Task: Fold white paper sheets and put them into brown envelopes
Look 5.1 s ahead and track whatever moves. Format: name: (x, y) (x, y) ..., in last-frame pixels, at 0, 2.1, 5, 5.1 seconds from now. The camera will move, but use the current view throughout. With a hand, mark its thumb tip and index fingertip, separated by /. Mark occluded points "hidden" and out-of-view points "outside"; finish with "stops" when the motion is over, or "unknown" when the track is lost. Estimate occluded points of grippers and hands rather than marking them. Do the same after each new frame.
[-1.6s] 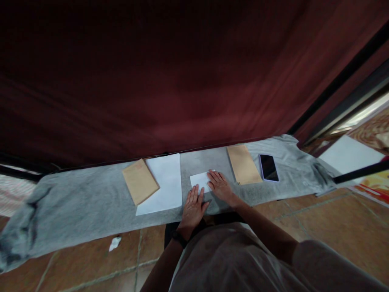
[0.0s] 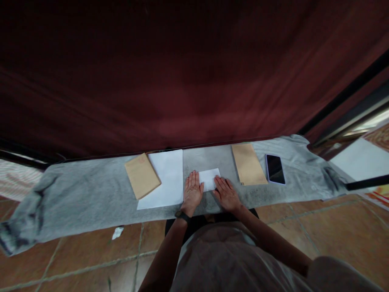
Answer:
left hand: (201, 184)/(197, 173) (141, 190)/(136, 192) (140, 187)/(134, 187) (140, 188)/(130, 188)

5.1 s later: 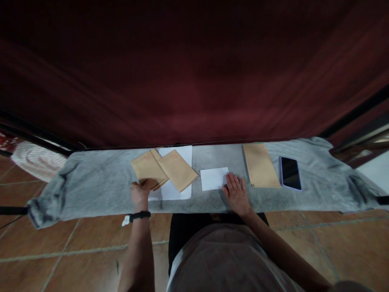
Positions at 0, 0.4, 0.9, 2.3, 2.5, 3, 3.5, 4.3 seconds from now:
folded white paper: (215, 178) (215, 178) (216, 177) (224, 174) (224, 182) (226, 185) (224, 185) (229, 183)
brown envelope: (178, 170) (178, 170) (178, 170) (178, 170) (178, 170) (178, 169) (187, 172) (203, 196)
left hand: (150, 180)/(141, 179) (217, 195)/(216, 182) (215, 197)/(213, 184) (214, 185)/(208, 177) (212, 187)/(207, 175) (188, 187)/(187, 180) (200, 191)/(202, 188) (213, 212)/(216, 182)
right hand: (225, 189)/(225, 176) (224, 190)/(225, 177) (220, 193)/(221, 179) (228, 181)/(221, 179) (233, 181)/(230, 179) (240, 183)/(238, 181) (229, 183)/(228, 175) (228, 198)/(220, 193)

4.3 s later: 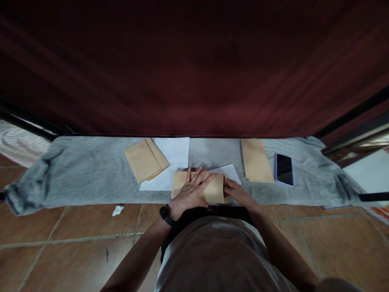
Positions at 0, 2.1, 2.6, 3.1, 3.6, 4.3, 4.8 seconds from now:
brown envelope: (198, 187) (207, 201) (213, 203) (194, 192) (184, 190) (184, 190) (186, 188)
left hand: (208, 204)/(212, 175) (208, 216)/(229, 205) (205, 210)/(226, 200) (197, 202)/(207, 184) (192, 197)/(194, 175) (193, 195)/(193, 175) (195, 194)/(195, 173)

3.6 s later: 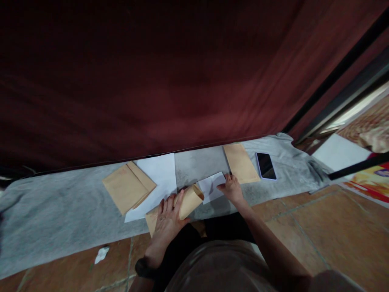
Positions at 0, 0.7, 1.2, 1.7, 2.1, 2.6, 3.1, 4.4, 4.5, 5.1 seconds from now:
brown envelope: (175, 210) (175, 210) (178, 207) (188, 202) (191, 200) (192, 198) (204, 177) (202, 180) stops
left hand: (185, 216)/(183, 192) (186, 213)/(182, 191) (188, 211)/(184, 189) (197, 209)/(194, 187) (198, 208)/(197, 186) (197, 206)/(201, 186) (205, 199)/(201, 195) (199, 206)/(198, 193) (199, 206)/(198, 193) (198, 199)/(196, 189)
right hand: (220, 186)/(223, 179) (223, 185)/(224, 186) (226, 185)/(224, 186) (215, 188)/(210, 188) (215, 191)/(210, 193) (218, 190)/(217, 178) (221, 191)/(221, 187) unknown

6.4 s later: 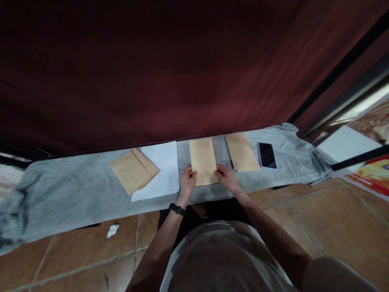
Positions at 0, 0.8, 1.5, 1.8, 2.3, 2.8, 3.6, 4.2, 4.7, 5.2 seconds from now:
left hand: (195, 172)/(195, 169) (210, 166)/(210, 157) (209, 163)/(211, 154) (210, 171)/(212, 162) (203, 193)/(206, 186) (202, 189)/(205, 185) (204, 196)/(205, 185) (213, 169)/(211, 159) (210, 169)/(209, 160) (205, 197)/(206, 184)
right hand: (216, 172)/(212, 167) (213, 182)/(209, 174) (212, 182)/(209, 174) (213, 182)/(210, 175) (214, 183)/(210, 177) (212, 183)/(211, 183) (217, 193)/(212, 183) (217, 192)/(211, 183) (217, 192)/(211, 183) (209, 196)/(204, 185)

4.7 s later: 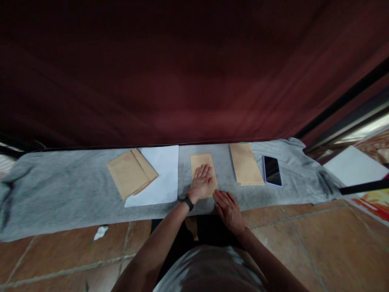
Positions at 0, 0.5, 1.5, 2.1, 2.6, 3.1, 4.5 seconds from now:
left hand: (212, 179)/(212, 169) (204, 211)/(207, 196) (199, 197)/(192, 185) (213, 190)/(207, 180) (201, 198)/(199, 187) (210, 185)/(209, 174) (214, 214)/(214, 196)
right hand: (218, 206)/(212, 195) (209, 210)/(205, 197) (215, 205)/(212, 196) (217, 190)/(215, 192) (213, 201)/(208, 204) (214, 210)/(211, 197) (218, 209)/(212, 198)

